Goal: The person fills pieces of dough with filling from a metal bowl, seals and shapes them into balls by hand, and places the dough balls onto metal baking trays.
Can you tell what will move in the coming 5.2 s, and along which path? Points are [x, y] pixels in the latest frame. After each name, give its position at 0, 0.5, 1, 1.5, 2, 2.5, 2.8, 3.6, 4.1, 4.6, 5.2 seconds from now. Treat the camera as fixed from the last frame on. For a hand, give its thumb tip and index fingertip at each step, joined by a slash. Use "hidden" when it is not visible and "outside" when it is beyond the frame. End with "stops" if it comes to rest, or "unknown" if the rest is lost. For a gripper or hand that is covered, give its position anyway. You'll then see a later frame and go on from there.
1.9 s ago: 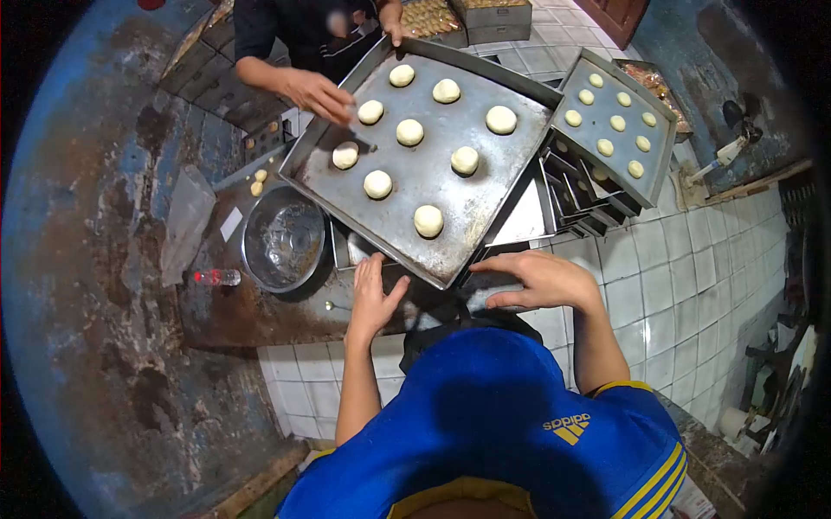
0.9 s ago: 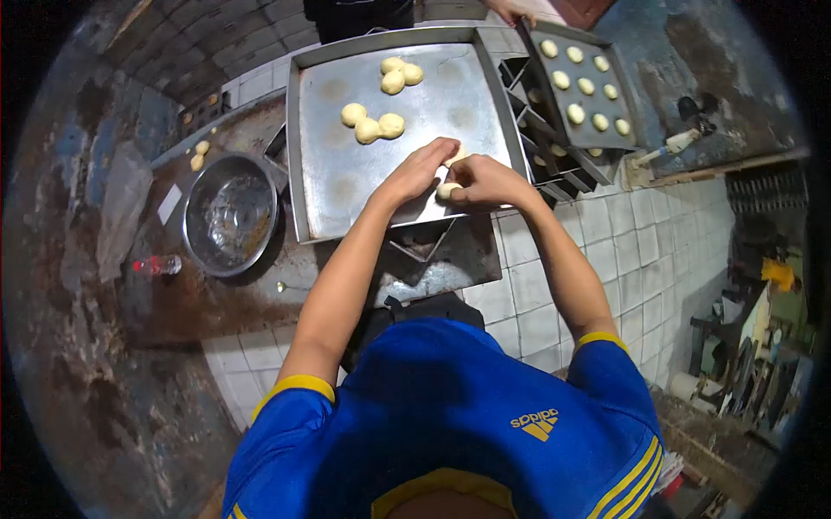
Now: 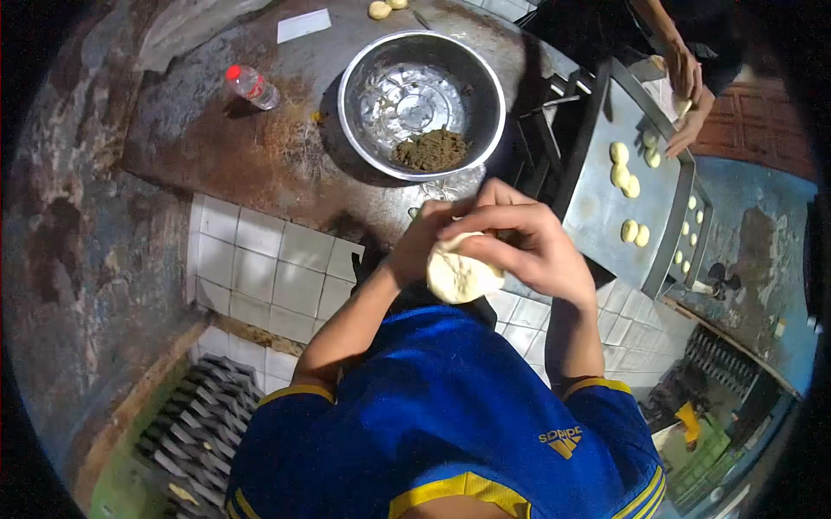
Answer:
pale dough ball: [464, 269] [328, 222] [329, 201] [385, 172] [433, 177] [519, 201] [607, 219] [659, 306] [614, 220] [598, 211] [598, 211]
left hand: [481, 234]/[481, 214] [349, 213]/[330, 199] [354, 199]/[342, 192] [400, 189]/[390, 149] [444, 211]/[446, 155] [534, 200]/[528, 171] [656, 248]/[648, 209] [694, 326]/[701, 308] [620, 246]/[629, 203] [600, 252]/[592, 212] [647, 270]/[652, 251]
right hand: [471, 246]/[458, 224] [400, 154]/[403, 141] [406, 140]/[402, 134] [391, 176]/[392, 129] [454, 204]/[454, 170] [555, 209]/[549, 185] [648, 238]/[634, 221] [677, 315]/[675, 289] [630, 243]/[630, 221] [613, 212]/[595, 186] [650, 252]/[651, 233]

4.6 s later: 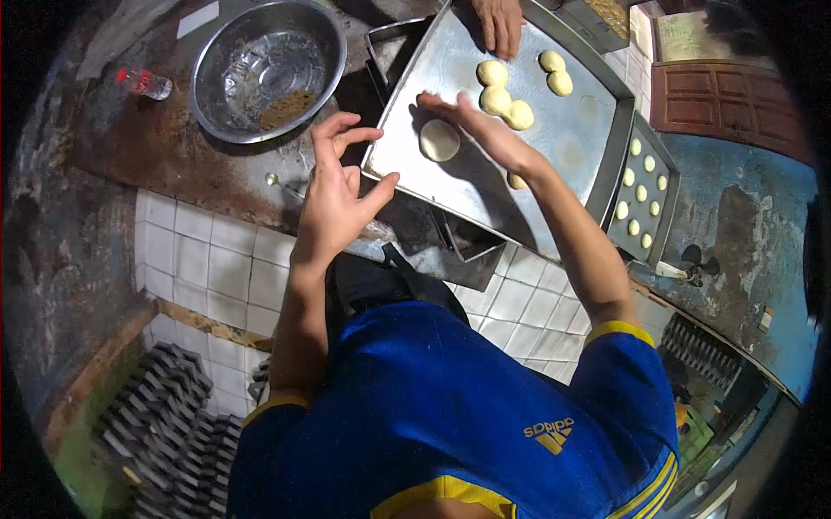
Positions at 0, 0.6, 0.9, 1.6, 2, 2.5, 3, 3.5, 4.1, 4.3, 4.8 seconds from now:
pale dough ball: [548, 182] [547, 182] [538, 192] [262, 101] [223, 176] [176, 188] [197, 144] [223, 138] [357, 140] [409, 128] [536, 195]
left hand: [393, 178]/[355, 119] [530, 217]/[540, 190] [545, 177]/[536, 174] [175, 62]/[204, 74] [193, 181]/[185, 149] [160, 184]/[161, 169] [171, 149]/[168, 129] [192, 156]/[200, 120] [314, 127]/[348, 130] [403, 129]/[411, 107] [618, 288]/[639, 253]
right hand: [433, 125]/[423, 103] [555, 200]/[553, 173] [550, 205]/[548, 189] [205, 48]/[211, 59] [225, 104]/[237, 88] [262, 110]/[258, 108] [164, 130]/[170, 111] [159, 149]/[158, 112] [306, 165]/[314, 121] [448, 135]/[421, 125] [549, 237]/[563, 195]

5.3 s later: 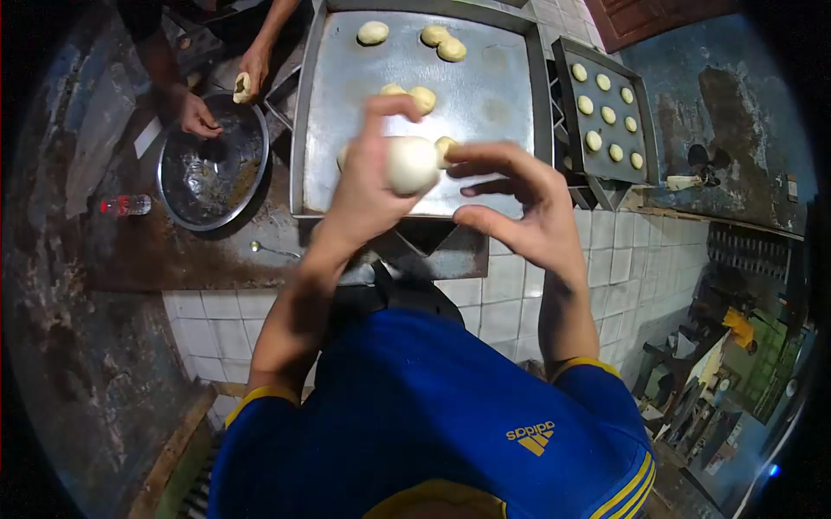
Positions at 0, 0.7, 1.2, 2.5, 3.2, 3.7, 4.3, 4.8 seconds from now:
pale dough ball: [410, 165] [465, 164] [493, 165] stops
pale dough ball: [445, 151] [445, 151] [433, 150] [177, 275] [159, 248] [161, 232] [238, 226] [313, 186]
left hand: [442, 174]/[416, 114] [397, 173]/[373, 127] [345, 158]/[352, 144] [177, 276]/[166, 265] [157, 250]/[149, 241] [172, 244]/[167, 222] [218, 217]/[245, 207] [344, 190]/[319, 149]
right hand: [451, 215]/[451, 168] [465, 178]/[477, 129] [434, 159]/[425, 141] [232, 196]/[225, 184] [161, 221]/[163, 204] [144, 257]/[125, 225] [218, 259]/[199, 213] [312, 212]/[316, 165]

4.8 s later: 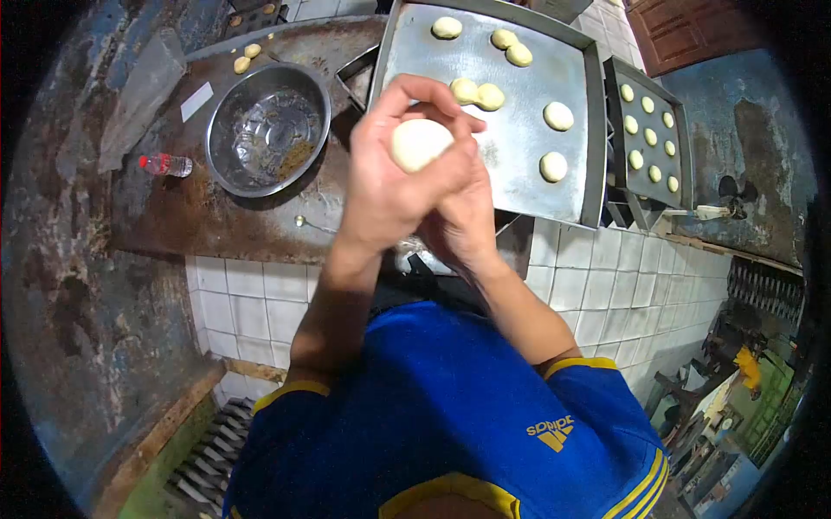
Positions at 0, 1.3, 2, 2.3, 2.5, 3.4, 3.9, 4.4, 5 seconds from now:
pale dough ball: [421, 145] [479, 168] [493, 161] stops
pale dough ball: [490, 96] [490, 96] [490, 123] [436, 102] [360, 81] [188, 244] [198, 232] [220, 198] [260, 190]
left hand: [471, 147]/[449, 106] [454, 157]/[437, 121] [461, 93]/[464, 78] [404, 68]/[427, 88] [301, 64]/[341, 85] [188, 240]/[180, 230] [196, 230]/[192, 221] [213, 198]/[205, 184] [268, 203]/[263, 178]
right hand: [422, 168]/[424, 127] [470, 182]/[470, 132] [494, 119]/[488, 115] [424, 110]/[428, 98] [330, 78]/[342, 77] [263, 174]/[268, 174] [272, 172]/[272, 169] [200, 200]/[213, 194] [232, 207]/[225, 159]

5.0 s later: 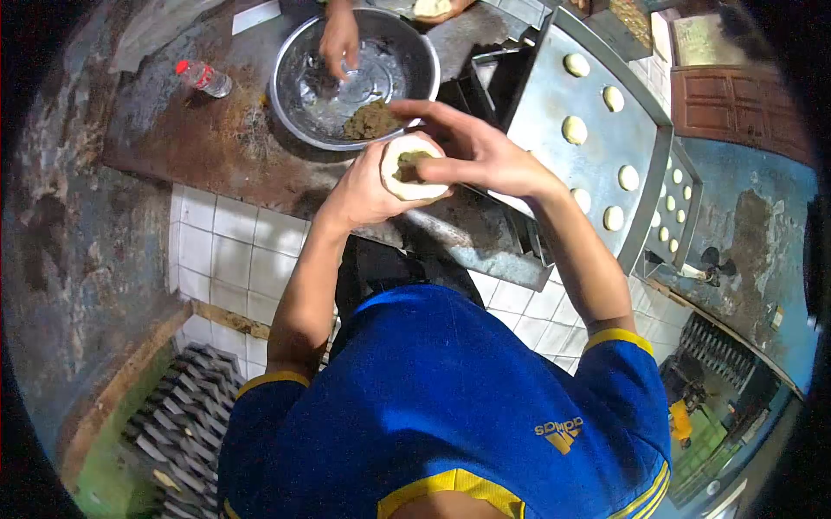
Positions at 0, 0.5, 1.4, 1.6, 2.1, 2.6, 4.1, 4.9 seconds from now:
pale dough ball: [415, 167] [580, 208] [670, 234] [679, 249] [635, 191] [595, 147] stops
pale dough ball: [574, 130] [574, 130] [574, 130] [574, 130] [574, 130] [574, 130] [310, 118] [239, 175]
left hand: [442, 194]/[435, 160] [586, 226]/[577, 193] [695, 263]/[702, 238] [704, 277]/[713, 234] [642, 208]/[642, 169] [576, 160]/[567, 106] [302, 94]/[294, 74] [242, 160]/[236, 158]
right hand: [416, 189]/[395, 116] [599, 229]/[597, 181] [660, 232]/[667, 209] [693, 267]/[683, 231] [643, 212]/[650, 184] [586, 161]/[606, 125] [235, 78]/[248, 77] [339, 119]/[345, 117]

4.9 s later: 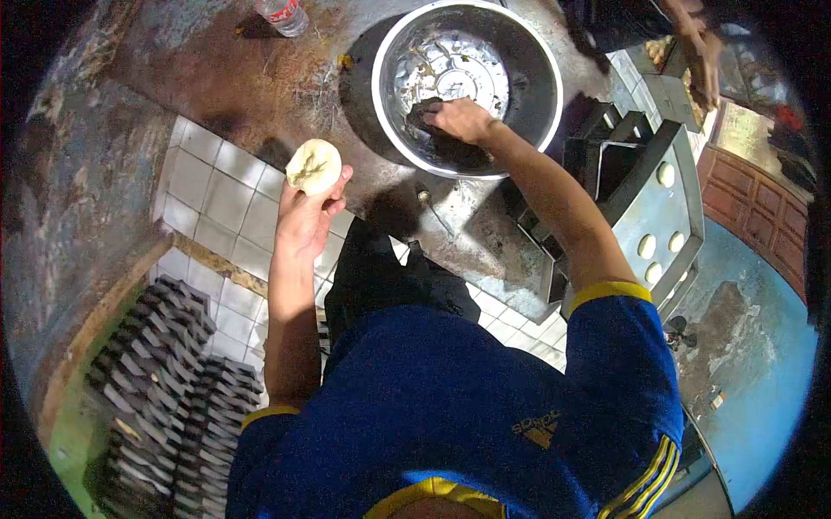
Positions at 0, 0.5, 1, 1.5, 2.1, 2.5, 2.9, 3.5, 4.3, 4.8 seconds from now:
pale dough ball: [313, 167] [388, 163] [520, 256] [596, 331] [623, 358] [635, 376] [646, 358] [660, 376] [663, 382] [651, 328]
left hand: [346, 172]/[333, 162] [416, 182]/[402, 154] [531, 280]/[543, 234] [596, 356]/[618, 311] [619, 379]/[627, 360] [634, 389]/[636, 357] [652, 375]/[653, 352] [669, 388]/[680, 374] [666, 394]/[689, 382] [647, 329]/[670, 314]
right hand: [435, 125]/[439, 122] [434, 150]/[411, 112] [528, 325]/[548, 236] [610, 350]/[615, 334] [626, 382]/[632, 327] [625, 402]/[648, 386] [653, 391]/[670, 375] [662, 386]/[664, 366] [639, 405]/[651, 391] [654, 348]/[666, 331]

